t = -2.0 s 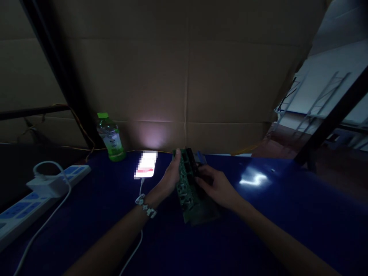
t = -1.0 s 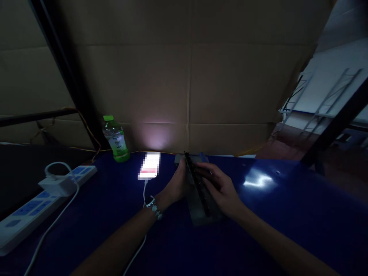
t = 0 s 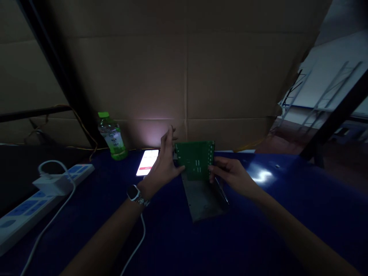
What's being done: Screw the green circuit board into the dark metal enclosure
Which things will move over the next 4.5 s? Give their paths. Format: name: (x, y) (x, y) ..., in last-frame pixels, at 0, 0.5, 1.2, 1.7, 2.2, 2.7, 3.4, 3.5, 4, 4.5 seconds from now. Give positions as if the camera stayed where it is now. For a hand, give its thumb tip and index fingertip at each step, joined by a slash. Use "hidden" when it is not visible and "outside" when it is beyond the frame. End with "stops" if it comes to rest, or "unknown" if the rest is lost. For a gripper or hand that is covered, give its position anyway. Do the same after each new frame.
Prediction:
green circuit board: (195, 159) (195, 198) (196, 177) (213, 180) (201, 175) (192, 172) (189, 173) (195, 171) (196, 174) (204, 165)
left hand: (188, 165)/(171, 125) (189, 160)/(186, 142) (192, 157)/(191, 163) (183, 148)/(188, 155) (189, 155)/(193, 163) (189, 155)/(203, 161) (186, 150)/(197, 161) (188, 152)/(196, 157) (192, 157)/(186, 139) (200, 183)/(205, 157)
right hand: (209, 168)/(206, 168) (200, 179)/(204, 175) (202, 175)/(206, 167) (210, 179)/(204, 165) (207, 166)/(211, 160) (200, 177)/(197, 160) (199, 174)/(202, 173) (198, 177)/(204, 177) (206, 167)/(208, 169) (208, 165)/(202, 158)

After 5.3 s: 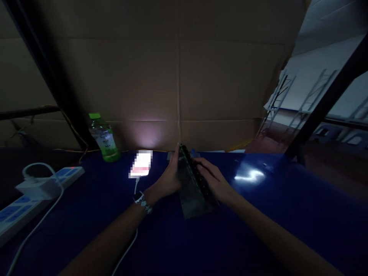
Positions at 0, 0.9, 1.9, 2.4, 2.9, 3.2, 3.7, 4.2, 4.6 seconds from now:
green circuit board: (194, 175) (187, 163) (196, 181) (193, 170) (187, 170) (183, 173) (192, 169) (198, 161) (194, 174)
right hand: (197, 165)/(188, 163) (201, 173)/(198, 172) (200, 185)/(198, 175) (202, 169)/(211, 163) (196, 174)/(196, 169) (193, 174)/(196, 174) (200, 165)/(206, 169) (201, 164)/(197, 157) (196, 168)/(193, 156)

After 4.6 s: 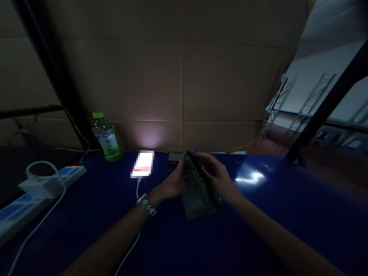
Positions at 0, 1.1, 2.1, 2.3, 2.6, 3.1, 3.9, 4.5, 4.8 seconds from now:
green circuit board: (196, 175) (193, 158) (208, 182) (207, 180) (192, 179) (197, 173) (193, 179) (194, 192) (193, 194)
left hand: (198, 186)/(193, 150) (181, 163)/(175, 131) (198, 170)/(191, 155) (186, 155)/(186, 151) (184, 152)/(187, 157) (185, 156)/(194, 162) (186, 161)/(185, 157) (186, 173)/(183, 175) (185, 176)/(183, 181)
right hand: (198, 168)/(195, 156) (206, 164)/(203, 163) unknown

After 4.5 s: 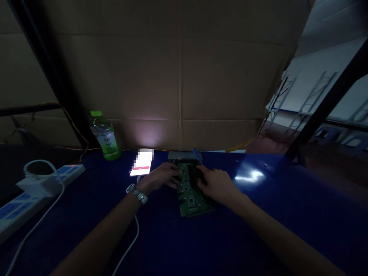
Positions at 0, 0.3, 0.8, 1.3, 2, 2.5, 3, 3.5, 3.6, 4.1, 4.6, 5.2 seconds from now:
blue-handled screwdriver: (200, 159) (200, 159) (200, 159) (200, 159) (200, 159) (200, 159) (201, 164) (211, 151) (215, 151) (216, 156) (216, 155) (211, 148)
dark metal enclosure: (204, 209) (204, 209) hidden hidden (197, 196) (196, 194) stops
left hand: (185, 172)/(182, 173) (184, 174)/(182, 179) (179, 165)/(178, 170) (175, 166)/(183, 168) (174, 164)/(180, 165) (169, 167)/(172, 168) (170, 166)/(172, 167) (180, 170)/(180, 172) (181, 171)/(180, 173) (182, 174)/(181, 176) (182, 181)/(182, 177) (179, 175)/(182, 176)
right hand: (200, 179)/(197, 167) (196, 180)/(196, 175) (192, 183)/(197, 187) (191, 184)/(195, 186) (202, 179)/(205, 179) (203, 182)/(204, 181) (204, 171)/(206, 170) (207, 157)/(209, 162) (205, 158)/(207, 162) (202, 161)/(202, 163) (202, 161)/(203, 162) (195, 156)/(196, 159)

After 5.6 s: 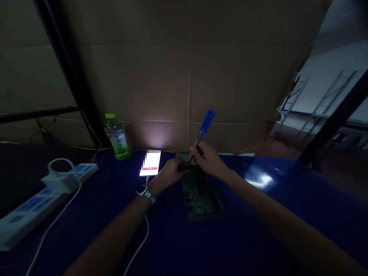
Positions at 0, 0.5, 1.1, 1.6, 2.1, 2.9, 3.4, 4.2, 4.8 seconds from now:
blue-handled screwdriver: (200, 138) (200, 139) (197, 141) (195, 142) stops
left hand: (188, 171)/(189, 169) (184, 168)/(189, 170) (193, 165)/(192, 167) (190, 166)/(192, 166) (191, 167)/(194, 167) (192, 164)/(195, 165) (192, 163)/(194, 166) (195, 163)/(196, 162) (195, 162)/(196, 164)

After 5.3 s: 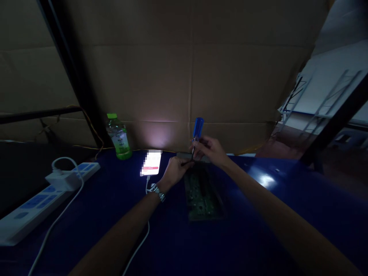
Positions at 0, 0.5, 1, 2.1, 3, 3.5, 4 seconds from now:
blue-handled screwdriver: (195, 142) (194, 142) (196, 142) (197, 146) (225, 154) (223, 154) (215, 144)
left hand: (193, 163)/(194, 168) (187, 168)/(192, 169) (186, 166)/(189, 168) (221, 200)/(220, 193) (196, 173)/(192, 171) (192, 177)/(190, 179) (190, 177)/(192, 173)
right hand: (192, 145)/(191, 144) (192, 144)/(191, 142) (192, 144)/(194, 142) (190, 145)/(186, 157) (222, 148)/(213, 159) (219, 147)/(212, 158) (210, 140)/(202, 154)

